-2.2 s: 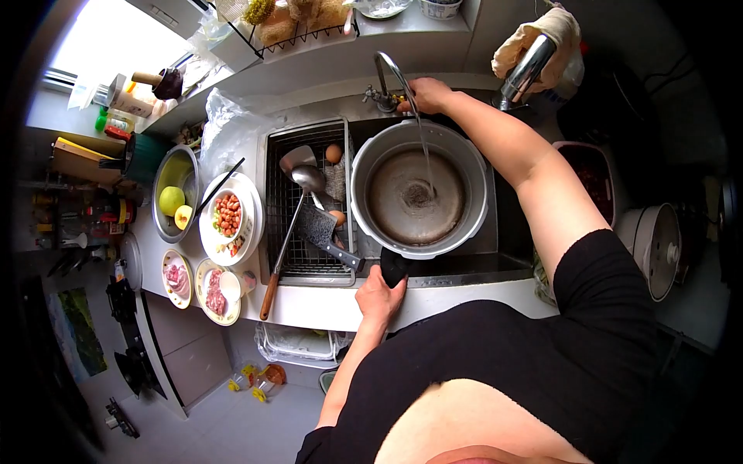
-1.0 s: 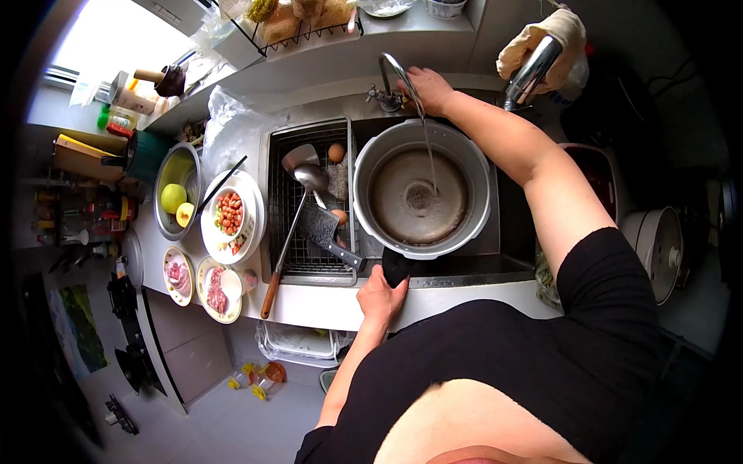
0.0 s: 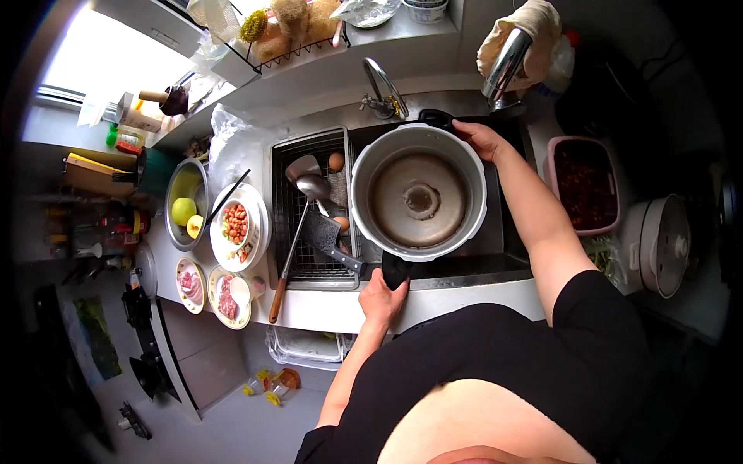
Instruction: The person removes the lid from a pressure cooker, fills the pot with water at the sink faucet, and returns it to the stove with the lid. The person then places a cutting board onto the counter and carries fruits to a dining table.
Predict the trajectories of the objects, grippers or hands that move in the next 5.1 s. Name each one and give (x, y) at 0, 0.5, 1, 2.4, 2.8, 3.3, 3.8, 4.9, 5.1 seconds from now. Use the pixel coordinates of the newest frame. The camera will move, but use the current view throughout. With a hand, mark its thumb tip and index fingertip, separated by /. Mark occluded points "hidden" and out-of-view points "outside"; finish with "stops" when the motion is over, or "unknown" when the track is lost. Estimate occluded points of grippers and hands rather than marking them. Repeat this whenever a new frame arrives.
aluminium pressure cooker pot: (418, 193) (428, 195) (450, 212) (168, 395) (134, 364) (115, 333) (112, 316) stops
left hand: (406, 280)/(385, 278) (403, 287)/(384, 279) (397, 323)/(376, 309) (184, 439)/(180, 439) (147, 404)/(143, 406) (122, 366)/(118, 368) (117, 346)/(114, 349) (115, 343)/(111, 343) (133, 324)/(130, 319)
right hand: (454, 120)/(446, 128) (467, 127)/(460, 124) (518, 141)/(511, 140) (139, 376)/(142, 370) (112, 339)/(114, 338) (99, 312)/(101, 312) (99, 296)/(100, 296) (102, 292)/(105, 286) (114, 277)/(117, 271)

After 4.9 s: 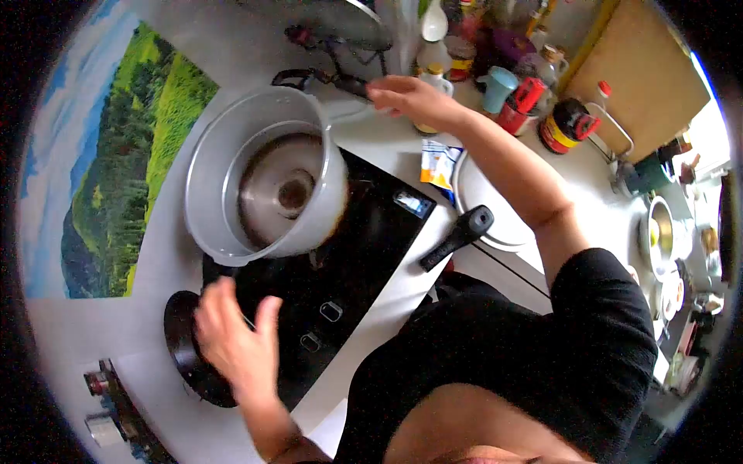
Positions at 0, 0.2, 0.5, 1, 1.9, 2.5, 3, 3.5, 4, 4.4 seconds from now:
pressure cooker lid with black handle: (497, 200) (503, 193) (496, 195) (521, 180) (164, 374) (192, 342) (190, 340) (195, 350) (202, 348) (202, 348)
blue, white and orange wipes pack: (440, 165) (440, 165) (440, 165) (440, 165) (467, 179) (472, 178) (464, 176) (452, 175) (471, 197) (404, 301)
left hand: (282, 302)/(243, 283) (443, 280)/(430, 256) (454, 254)/(444, 237) (478, 271)/(466, 265) (243, 442)/(238, 441) (243, 403)/(240, 401) (238, 399)/(229, 402) (236, 410)/(224, 420) (439, 329)/(429, 321) (423, 357)/(417, 350)
right hand: (378, 96)/(373, 93) (510, 138)/(502, 133) (572, 189)/(564, 187) (605, 175)/(598, 174) (529, 206)/(521, 210) (511, 228)/(503, 229) (532, 201)/(525, 199) (516, 181)/(528, 165) (533, 207)/(520, 200) (467, 345)/(457, 336)

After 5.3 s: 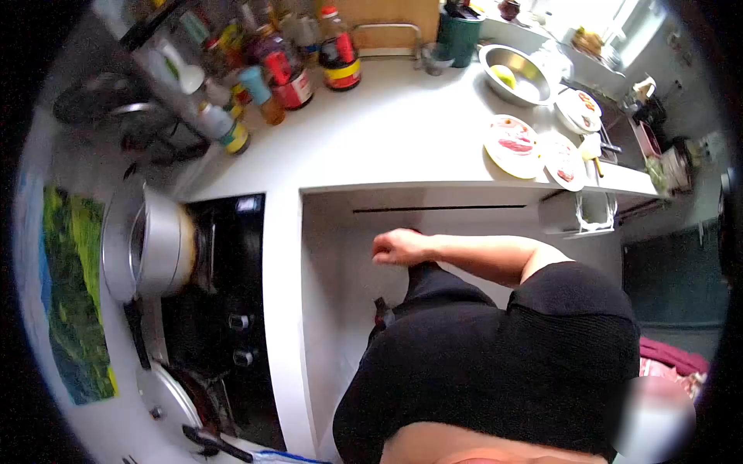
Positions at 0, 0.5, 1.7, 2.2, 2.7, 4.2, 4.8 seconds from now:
wooden cutting board: (383, 23) (383, 23) outside outside (440, 9) (391, 155) (399, 157)
left hand: (250, 435)/(246, 442) (176, 361)/(162, 382) (340, 118)/(322, 102) unknown
right hand: (377, 261)/(377, 254) (429, 26)/(428, 13) outside unknown

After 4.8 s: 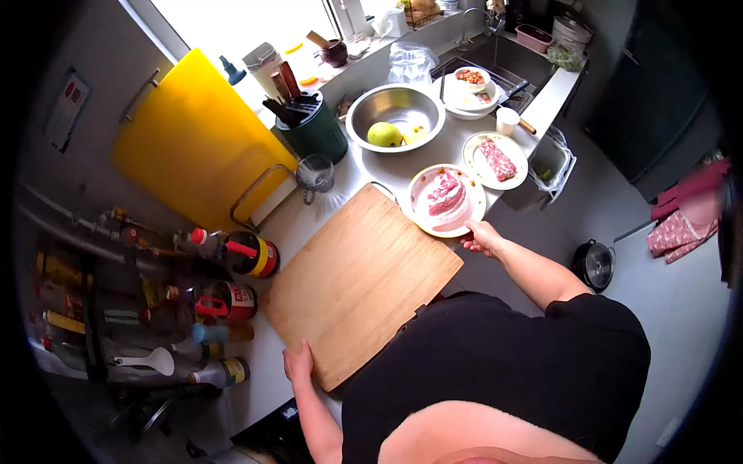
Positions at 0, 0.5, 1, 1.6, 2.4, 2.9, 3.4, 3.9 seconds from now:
wooden cutting board: (360, 284) (358, 279) (360, 274) (371, 250) stops
floral plate with pork belly: (447, 200) (449, 204) (500, 177) (544, 129) (525, 135) (493, 158) (435, 206) (431, 190)
yellow apple: (413, 136) (413, 136) (413, 136) (413, 136) (418, 127) (366, 99) (314, 232) (341, 272)
large green pear: (384, 136) (384, 136) (384, 136) (384, 136) (386, 127) (389, 115) (349, 223) (376, 255)
left hand: (305, 339)/(290, 348) (305, 334)/(288, 342) (306, 334)/(286, 341) (418, 134)/(402, 119) (433, 127)/(399, 125) (363, 93)/(375, 104) (304, 242)/(318, 217) (330, 287)/(348, 257)
right hand: (466, 222)/(461, 233) (470, 225)/(467, 237) (519, 212)/(514, 225) (565, 145)/(564, 157) (554, 143)/(553, 156) (525, 162)/(523, 175) (467, 204)/(470, 220) (460, 197)/(464, 210)

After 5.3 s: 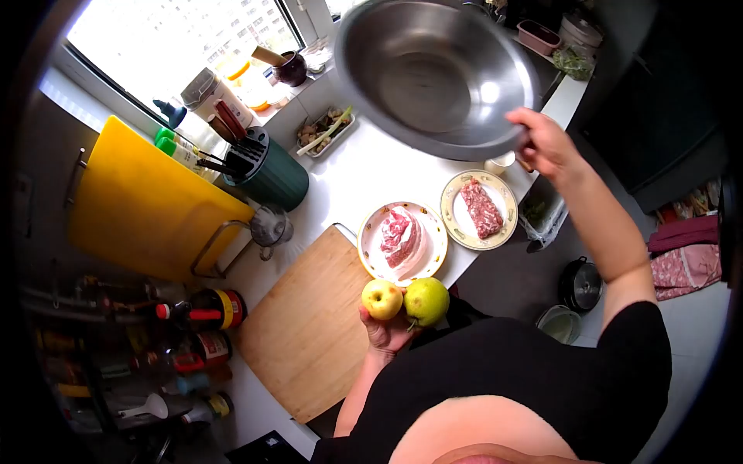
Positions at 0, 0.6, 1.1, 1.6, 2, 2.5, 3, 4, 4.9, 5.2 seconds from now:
yellow apple: (382, 299) (345, 221) (339, 190) (417, 156) (624, 192) (614, 231) (607, 219) (663, 141) (706, 161) (719, 190)
large green pear: (426, 300) (385, 218) (363, 183) (410, 138) (604, 216) (601, 257) (594, 244) (662, 153) (705, 179) (719, 220)
stainless steel basin: (435, 77) (630, 173) (657, 244) (640, 312) (604, 297) (593, 281) (587, 284) (677, 195) hidden hidden
left hand: (356, 311)/(403, 292) (325, 235)/(361, 210) (324, 205)/(342, 175) (399, 199)/(425, 156) (616, 203)/(616, 214) (610, 218)/(610, 239) (604, 208)/(603, 227) (664, 133)/(657, 142) (704, 152)/(707, 169) (718, 181)/(719, 197)
right hand: (510, 113)/(512, 123) (643, 230)/(643, 234) (656, 296)/(655, 303) (629, 341)/(627, 343) (598, 309)/(595, 309) (586, 294)/(583, 294) (581, 294)/(577, 293) (664, 159)/(653, 155) (706, 183)/(702, 184) (720, 228)/(718, 220)

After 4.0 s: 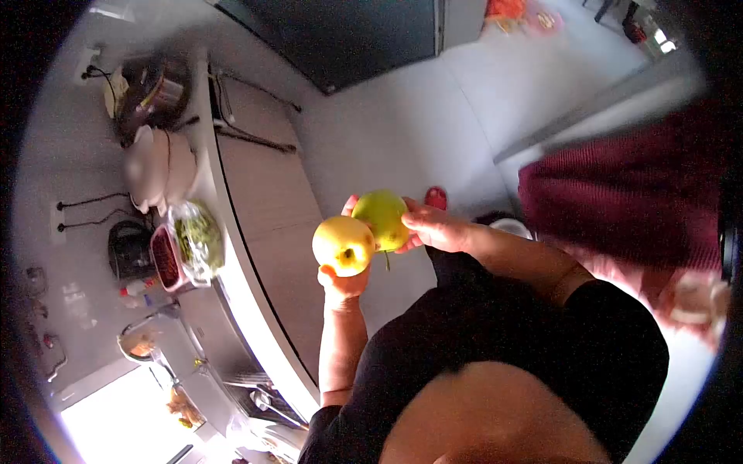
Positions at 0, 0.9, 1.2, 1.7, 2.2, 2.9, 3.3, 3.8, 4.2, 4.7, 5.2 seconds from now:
yellow apple: (344, 245) outside outside hidden hidden hidden hidden hidden hidden hidden hidden
large green pear: (382, 220) outside outside hidden hidden hidden hidden hidden hidden hidden hidden
left hand: (316, 268)/(347, 206) outside unknown
right hand: (401, 215)/(380, 207) outside outside unknown

